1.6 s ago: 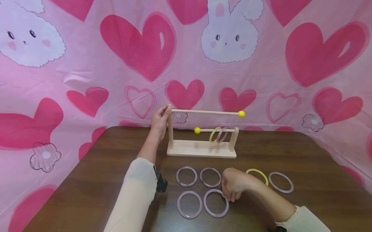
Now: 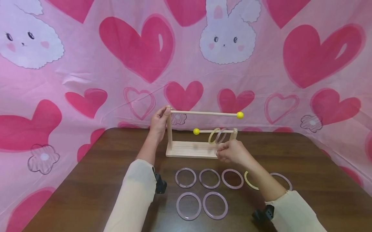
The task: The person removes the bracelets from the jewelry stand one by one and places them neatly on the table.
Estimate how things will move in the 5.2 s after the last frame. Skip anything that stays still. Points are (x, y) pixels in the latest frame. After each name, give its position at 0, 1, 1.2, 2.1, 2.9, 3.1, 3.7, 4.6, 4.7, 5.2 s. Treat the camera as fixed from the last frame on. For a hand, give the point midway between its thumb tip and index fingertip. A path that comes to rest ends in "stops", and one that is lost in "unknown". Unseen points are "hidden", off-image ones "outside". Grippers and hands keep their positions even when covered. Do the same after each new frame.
pale yellow bracelet: (214, 136) (214, 136) (214, 136) (215, 136) (211, 137) (211, 136) (210, 135) (205, 133) (204, 133) (201, 132)
right hand: (218, 156) (213, 142) (211, 141) (210, 140) (213, 138) (213, 138) (212, 137) (209, 137) stops

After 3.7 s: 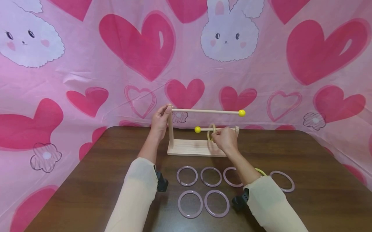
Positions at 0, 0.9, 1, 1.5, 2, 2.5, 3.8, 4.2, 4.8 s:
pale yellow bracelet: (212, 133) (207, 131) (206, 131) (202, 130) (201, 131) (201, 132) (205, 139) (208, 140) (212, 142)
right hand: (214, 136) (210, 135) (209, 135) (208, 135) (208, 135) (208, 136) (215, 143) (218, 144) (223, 144)

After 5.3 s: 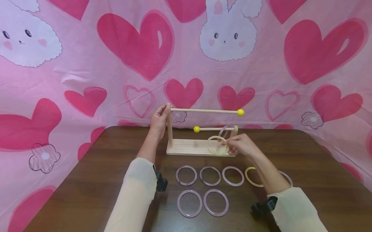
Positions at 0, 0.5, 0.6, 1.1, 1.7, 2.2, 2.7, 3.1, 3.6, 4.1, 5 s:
pale yellow bracelet: (217, 146) (222, 151) (224, 152) (229, 159) (234, 169) (238, 179) (244, 193) (245, 198) (244, 200) stops
right hand: (227, 146) (231, 150) (231, 150) (236, 155) (240, 165) (243, 174) (245, 186) (246, 191) stops

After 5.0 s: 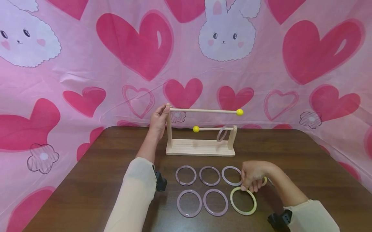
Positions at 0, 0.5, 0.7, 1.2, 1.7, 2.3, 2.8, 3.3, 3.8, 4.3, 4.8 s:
translucent lilac bracelet: (222, 133) (222, 133) (222, 133) (222, 133) (222, 133) (222, 133) (222, 133) (222, 134) (218, 136) (216, 136) (214, 136)
right hand: (246, 191) (243, 179) (240, 174) (230, 155) (226, 144) (218, 138) (220, 135) (218, 135) (220, 134) (219, 134) (217, 134)

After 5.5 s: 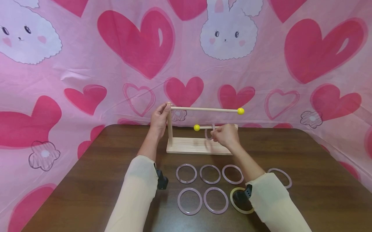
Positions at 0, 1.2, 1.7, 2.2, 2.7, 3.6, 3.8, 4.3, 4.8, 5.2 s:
translucent lilac bracelet: (210, 133) (201, 130) (199, 129) (200, 129) (201, 130) (206, 134) (209, 134) (213, 135) (218, 135) (221, 136)
right hand: (213, 133) (205, 133) (205, 133) (205, 133) (208, 134) (214, 138) (216, 138) (222, 137) (227, 138) (230, 138)

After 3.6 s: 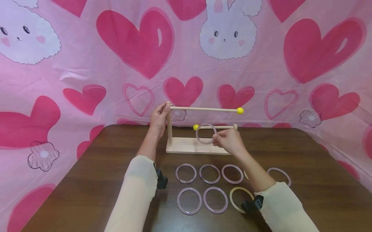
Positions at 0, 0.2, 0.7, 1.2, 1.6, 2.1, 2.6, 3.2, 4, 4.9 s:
translucent lilac bracelet: (206, 133) (208, 134) (213, 134) (217, 135) (221, 136) (225, 137) (230, 140) (235, 146) (239, 154) (247, 161)
right hand: (214, 137) (216, 137) (221, 137) (226, 137) (230, 137) (235, 138) (240, 141) (244, 147) (248, 156) (256, 161)

